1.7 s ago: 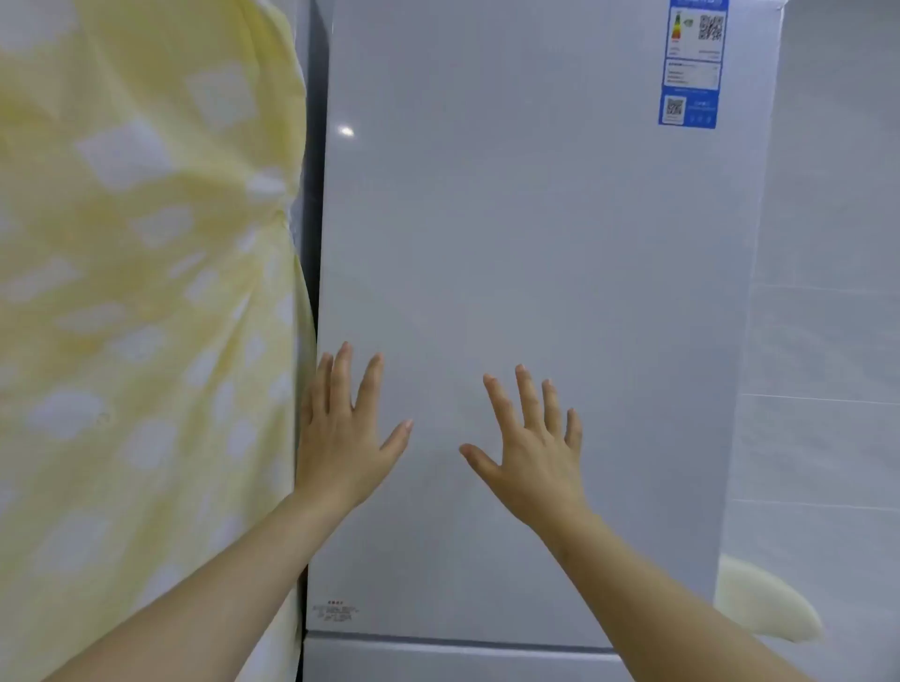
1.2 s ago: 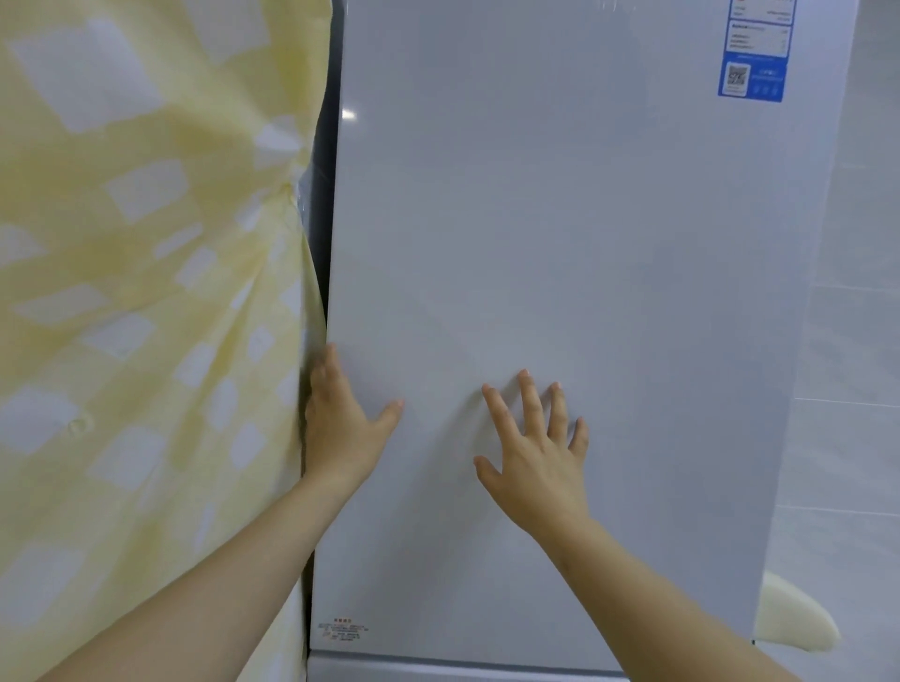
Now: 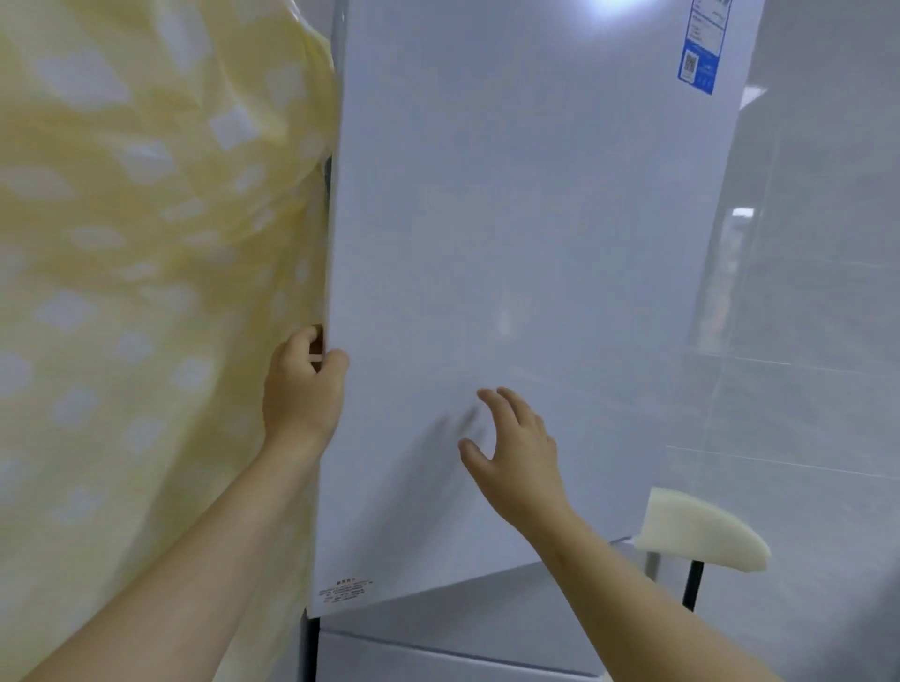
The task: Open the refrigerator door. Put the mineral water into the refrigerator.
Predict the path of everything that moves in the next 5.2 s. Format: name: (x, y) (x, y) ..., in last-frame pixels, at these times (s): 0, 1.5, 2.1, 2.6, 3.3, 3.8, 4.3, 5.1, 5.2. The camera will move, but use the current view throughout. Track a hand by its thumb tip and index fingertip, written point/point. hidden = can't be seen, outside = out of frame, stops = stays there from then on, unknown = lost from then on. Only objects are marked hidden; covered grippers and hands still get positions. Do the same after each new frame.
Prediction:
upper refrigerator door: (513, 281) outside outside outside outside hidden hidden hidden hidden
left hand: (337, 351)/(339, 334) outside outside outside unknown
right hand: (462, 433)/(479, 379) outside outside outside unknown

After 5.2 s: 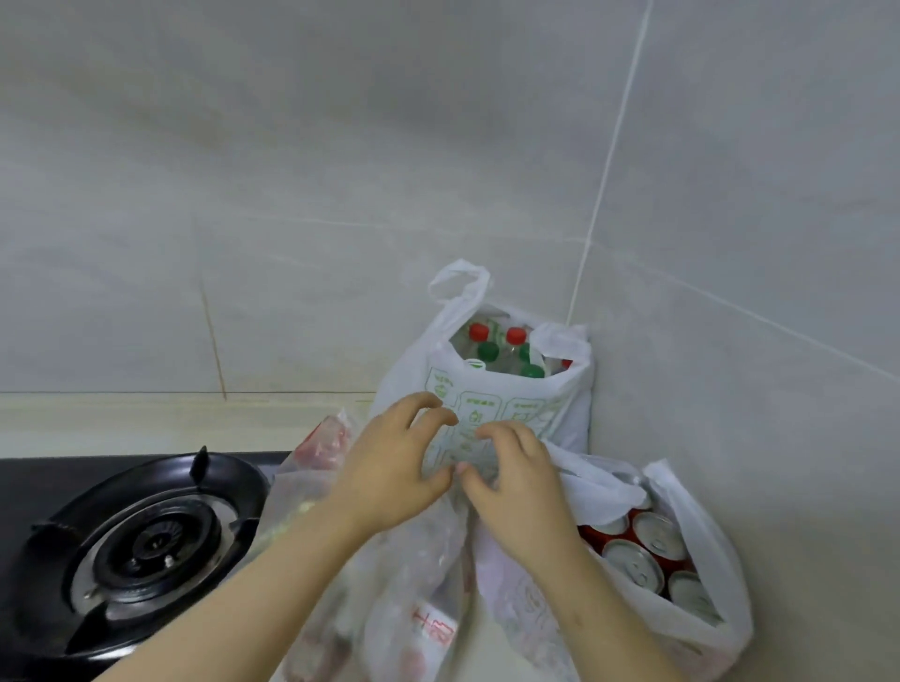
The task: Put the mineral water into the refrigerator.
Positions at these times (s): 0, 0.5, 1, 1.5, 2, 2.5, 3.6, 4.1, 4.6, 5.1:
white plastic bag with green print: (485, 398) (491, 411) (485, 443) (484, 430) (481, 456) (476, 445) (475, 472) (466, 481) stops
white-capped water bottle: hidden hidden (478, 378) (478, 378) (478, 378) (478, 378) (478, 378) (478, 378) (478, 403) (474, 413)
green-capped water bottle: (532, 374) (532, 374) (532, 374) (532, 374) (532, 374) (532, 374) (532, 374) (532, 374) (525, 393) (522, 401)
left hand: (452, 466)/(449, 431) (468, 387)/(460, 327) (442, 395)/(416, 348) (438, 331)/(417, 311) (401, 378)/(401, 380) (428, 329)/(393, 309) (402, 420)/(405, 420) (414, 458)/(416, 445) (489, 382)/(481, 356) (489, 417)/(482, 400)
right hand: (461, 459)/(471, 422) (520, 390)/(534, 348) (539, 406)/(572, 368) (566, 395)/(589, 368) (549, 447)/(540, 461) (555, 402)/(570, 386) (549, 445)/(555, 442) (540, 445)/(539, 455) (512, 384)/(515, 372) (501, 408)/(506, 403)

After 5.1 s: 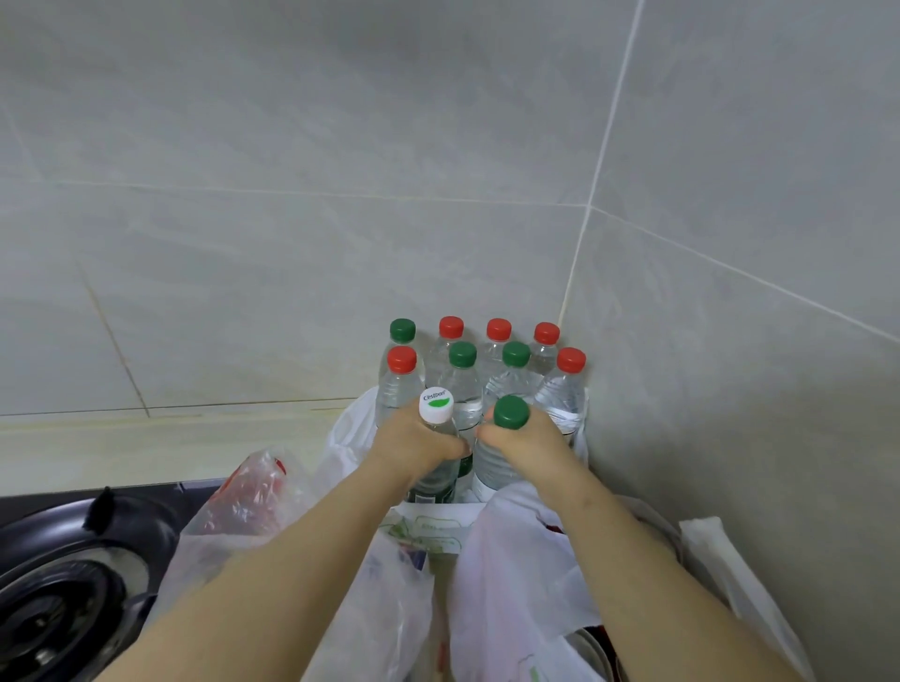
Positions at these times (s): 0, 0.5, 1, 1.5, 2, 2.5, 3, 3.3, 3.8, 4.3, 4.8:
white-capped water bottle: (436, 457) (405, 480) hidden hidden hidden hidden hidden hidden hidden hidden hidden
green-capped water bottle: (499, 453) (522, 464) hidden hidden hidden hidden hidden hidden hidden hidden hidden
left hand: (463, 444)/(455, 422) (440, 398)/(421, 380) (354, 672)/(338, 605) outside outside outside unknown
right hand: (479, 431)/(485, 427) (498, 384)/(509, 376) (450, 645)/(467, 568) outside outside outside unknown

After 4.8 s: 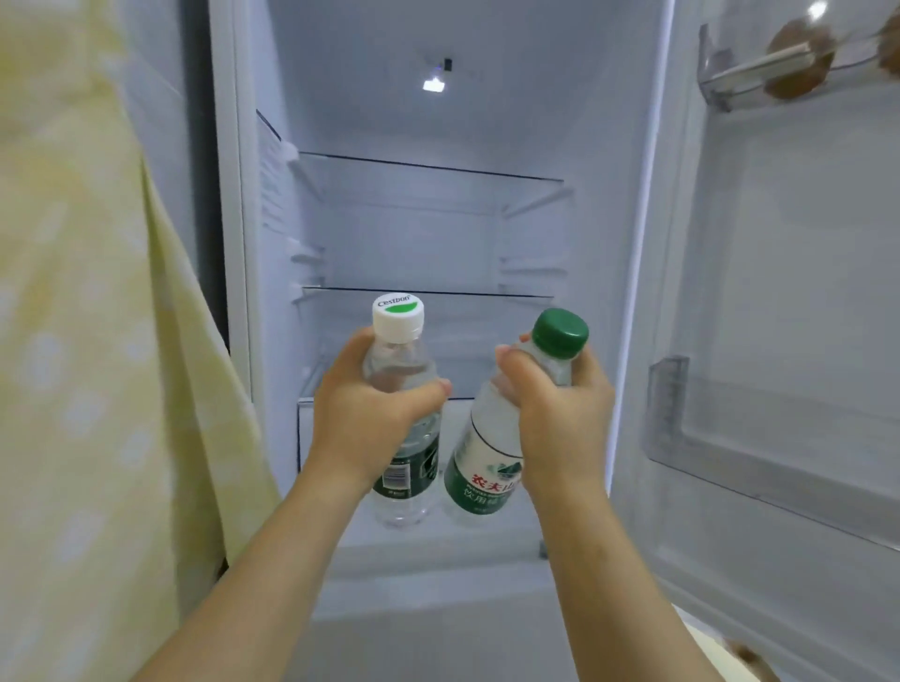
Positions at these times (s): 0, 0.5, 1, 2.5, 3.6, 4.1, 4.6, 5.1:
white-capped water bottle: (402, 419) (387, 228) (374, 106) (359, 132) (344, 165) (333, 169) stops
green-capped water bottle: (503, 426) (478, 248) (455, 135) (406, 140) (387, 155) (373, 162) (371, 164) (393, 164)
left hand: (448, 385)/(418, 348) (418, 203)/(392, 174) (404, 87)/(358, 47) (381, 147)/(360, 115) (337, 137)/(343, 139) (330, 142)/(329, 141) (333, 139)/(330, 143) (336, 135)/(328, 128)
right hand: (497, 345)/(513, 348) (493, 175)/(502, 171) (474, 63)/(487, 70) (390, 129)/(403, 114) (377, 130)/(375, 138) (359, 134)/(361, 150) (349, 135)/(356, 134) (373, 135)/(379, 128)

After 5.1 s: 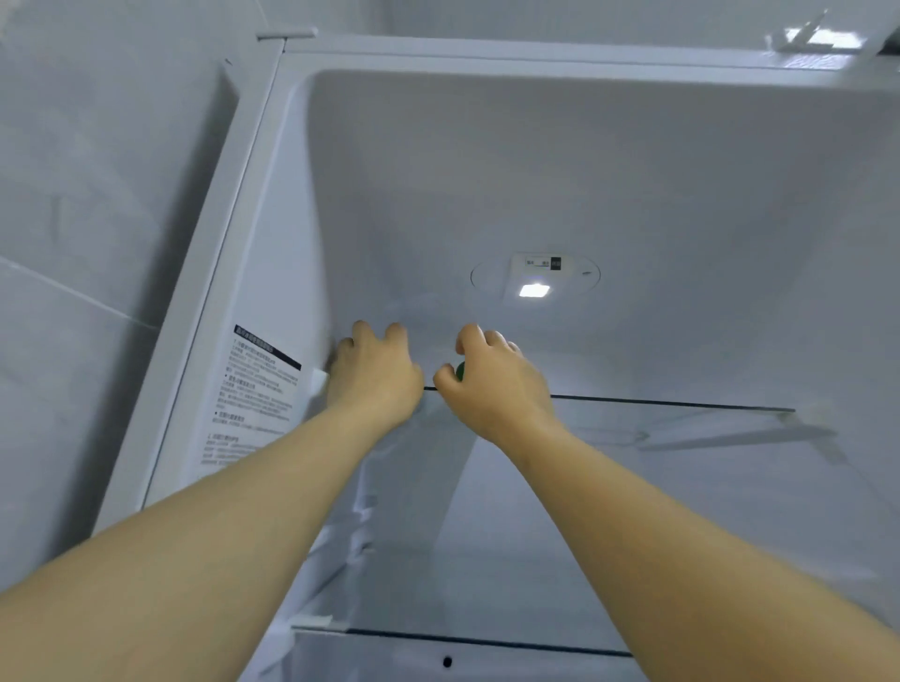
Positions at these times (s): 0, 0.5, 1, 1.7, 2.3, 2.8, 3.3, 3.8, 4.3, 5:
left hand: (398, 356)/(389, 348) (415, 492)/(402, 458) outside unknown
right hand: (451, 355)/(461, 344) (489, 495)/(494, 443) outside unknown

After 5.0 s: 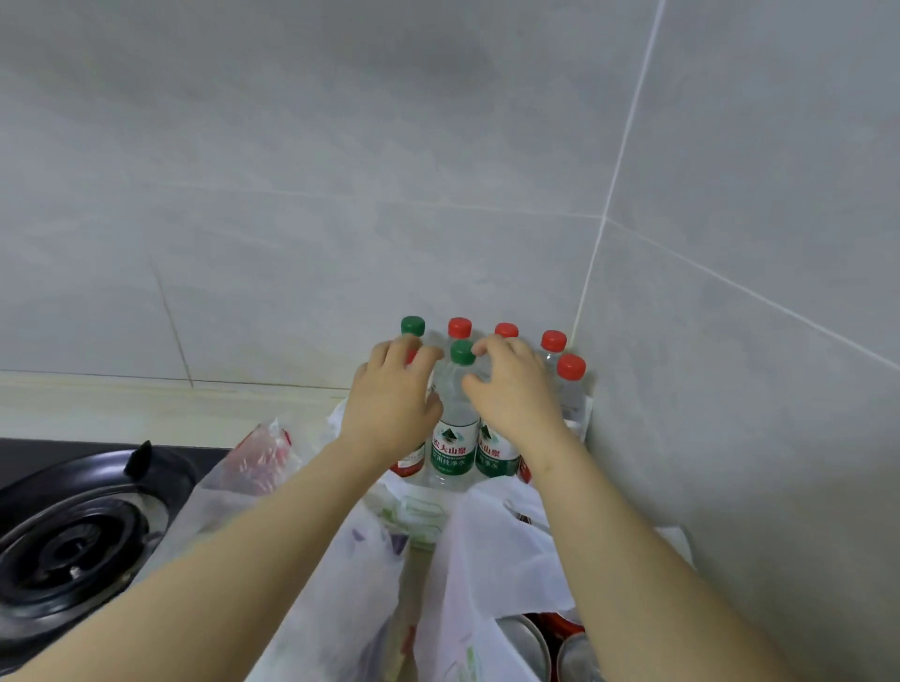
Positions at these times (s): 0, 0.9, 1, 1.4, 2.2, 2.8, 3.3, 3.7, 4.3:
red-capped water bottle: (409, 443) (400, 418) (399, 422) (391, 423) (381, 417) (246, 532) outside hidden hidden
green-capped water bottle: (454, 419) (451, 422) (452, 424) (454, 431) (453, 421) (409, 507) outside hidden hidden
left hand: (422, 404)/(430, 363) (419, 379)/(407, 358) (420, 385)/(408, 362) (416, 393)/(408, 384) (398, 391)/(391, 377) (282, 501)/(284, 437) outside unknown
right hand: (471, 371)/(472, 343) (450, 378)/(439, 350) (444, 384)/(440, 360) (435, 394)/(447, 392) (436, 386)/(446, 374) (382, 452)/(401, 425) outside unknown

